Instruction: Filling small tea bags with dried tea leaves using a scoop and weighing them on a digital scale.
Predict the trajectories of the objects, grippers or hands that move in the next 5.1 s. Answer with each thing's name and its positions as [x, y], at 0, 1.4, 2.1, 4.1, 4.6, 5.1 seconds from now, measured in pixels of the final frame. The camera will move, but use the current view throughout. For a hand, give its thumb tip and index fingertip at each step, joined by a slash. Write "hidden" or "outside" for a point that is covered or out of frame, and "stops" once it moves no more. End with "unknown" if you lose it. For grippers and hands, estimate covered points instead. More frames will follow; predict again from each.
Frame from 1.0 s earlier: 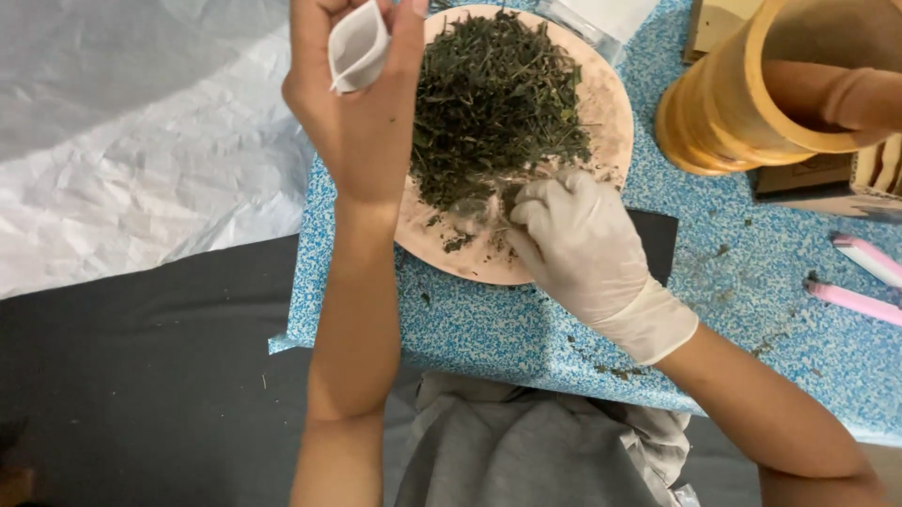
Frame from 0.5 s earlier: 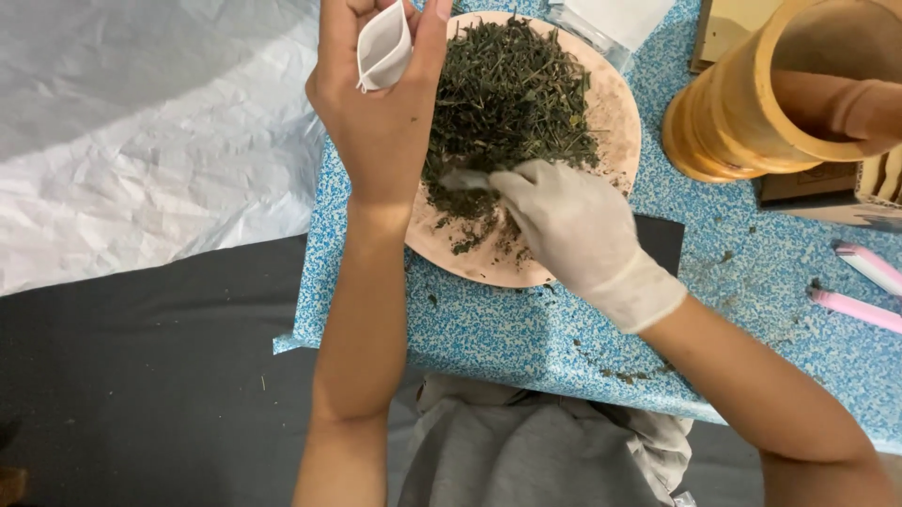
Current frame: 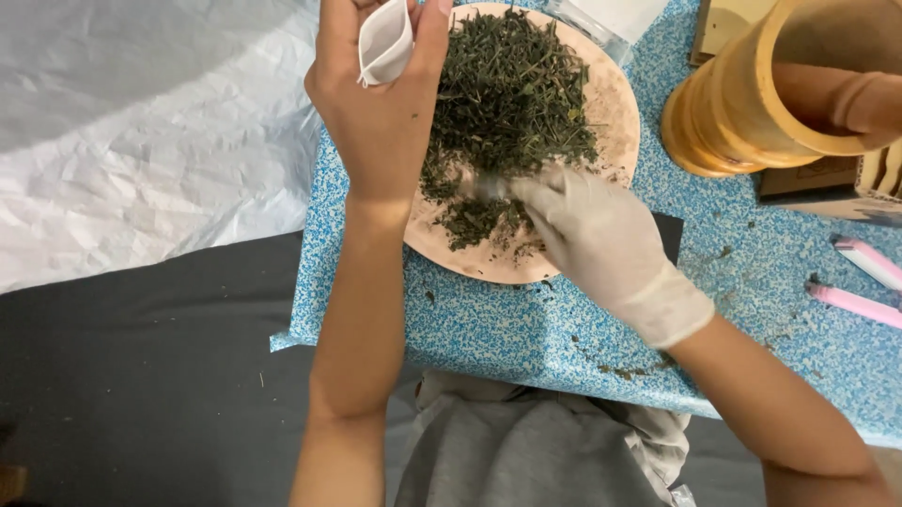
small white tea bag: [385, 42] [465, 268] [548, 163] [522, 153] stops
clear plastic spoon: [493, 187] [506, 237] [632, 193] hidden [518, 173] [534, 165]
left hand: [436, 1]/outside [496, 259]/[479, 265] [553, 166]/[551, 141] [558, 145]/[554, 127] [558, 161]/[553, 147] [560, 160]/[556, 135]
right hand: [529, 203]/[517, 184] [539, 246]/[531, 243] [685, 210]/[674, 178] unknown

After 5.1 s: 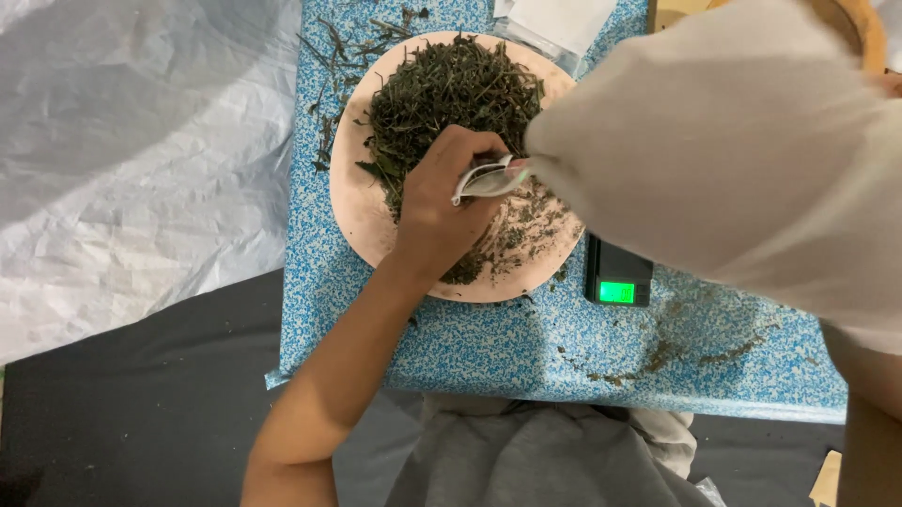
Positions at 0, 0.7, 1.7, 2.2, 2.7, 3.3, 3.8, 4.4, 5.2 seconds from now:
small white tea bag: [483, 179] [390, 134] [426, 245] [451, 244] [439, 264] [461, 228] [477, 220] [486, 232] [483, 216]
clear plastic spoon: [505, 179] [490, 261] [489, 228] [476, 238] [474, 240] [520, 224] [540, 222] [502, 231] [526, 181]
left hand: [517, 177]/[508, 155] [440, 114]/[420, 108] [415, 256]/[424, 235] [430, 261]/[445, 241] [421, 279]/[431, 263] [472, 232]/[461, 218] [488, 224]/[481, 200] [505, 216]/[490, 211] [498, 212]/[498, 189]
right hand: [617, 155]/[601, 124] [507, 267]/[502, 268] [544, 259]/[515, 226] [506, 269]/[486, 240] [512, 258]/[493, 231] [563, 244]/[538, 222] [606, 244]/[574, 219] [577, 209]/[601, 244] [728, 233]/[721, 221]

